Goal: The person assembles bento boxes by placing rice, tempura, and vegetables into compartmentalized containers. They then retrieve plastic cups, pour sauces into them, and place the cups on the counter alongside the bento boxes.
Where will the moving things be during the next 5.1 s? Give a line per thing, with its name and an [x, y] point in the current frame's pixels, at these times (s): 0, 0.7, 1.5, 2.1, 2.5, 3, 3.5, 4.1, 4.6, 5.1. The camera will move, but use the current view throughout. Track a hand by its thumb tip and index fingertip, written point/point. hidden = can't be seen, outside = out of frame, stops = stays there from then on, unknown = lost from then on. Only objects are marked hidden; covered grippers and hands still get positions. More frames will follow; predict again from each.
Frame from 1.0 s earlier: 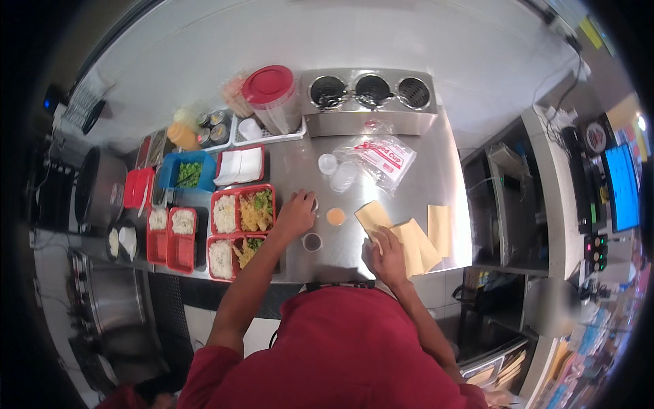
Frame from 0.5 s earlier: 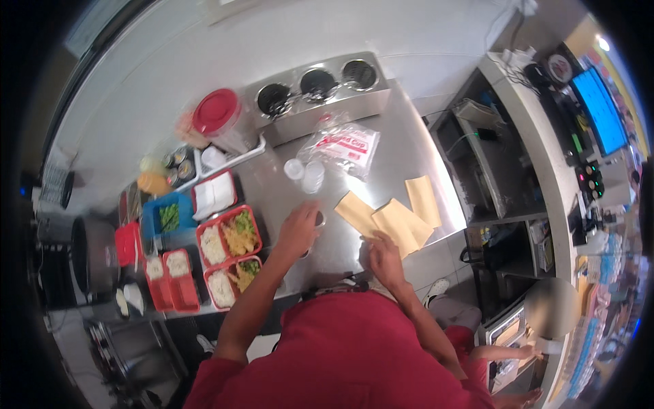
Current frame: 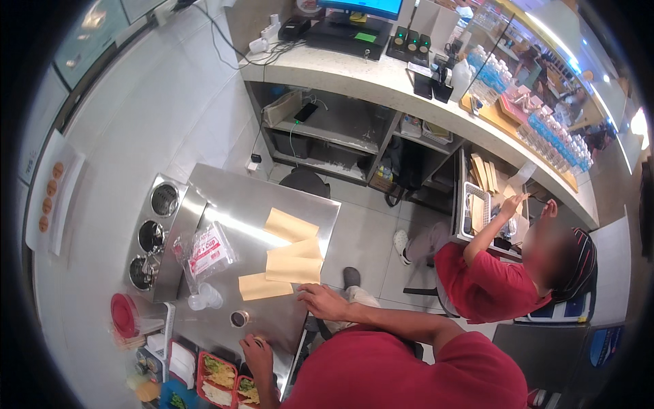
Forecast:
stacked pair of lidded sauce cups: [257, 339] [389, 210] [408, 126] [435, 128] [440, 118] [445, 118] [445, 113] [444, 116] [434, 134] [435, 102]
strip of clear tape: hidden hidden hidden hidden hidden [449, 100] [451, 104] [451, 103] [445, 109] [442, 115]
left hand: [266, 342]/[251, 334] [399, 215]/[381, 192] [408, 125]/[410, 127] [435, 125]/[428, 107] [442, 115]/[430, 95] [446, 116]/[432, 94] [443, 112]/[428, 104] [446, 116]/[443, 101] [436, 131]/[433, 125] [436, 111]/[442, 94]
right hand: [306, 304]/[300, 299] [395, 206]/[380, 206] [443, 101]/[449, 106] [443, 92]/[441, 100] [442, 91]/[438, 95] [451, 99]/[445, 104] [456, 105]/[451, 110] [454, 103]/[450, 108] [448, 115]/[446, 121] [442, 114]/[442, 127]

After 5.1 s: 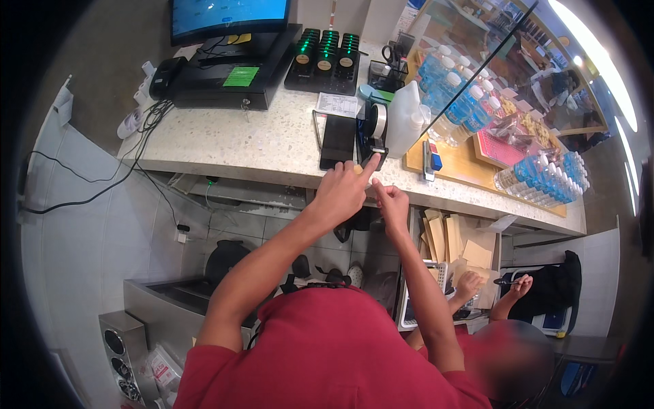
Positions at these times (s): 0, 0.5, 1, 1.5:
stacked pair of lidded sauce cups: [359, 174] [356, 178] [367, 216] [363, 215]
strip of clear tape: [376, 178] [400, 191] [392, 203] [384, 203]
left hand: [360, 190]/[371, 157] [352, 185]/[350, 148] [364, 215]/[361, 202] [361, 218]/[353, 200]
right hand: [375, 180]/[377, 195] [400, 188]/[403, 201] [398, 208]/[391, 204] [381, 218]/[382, 201]

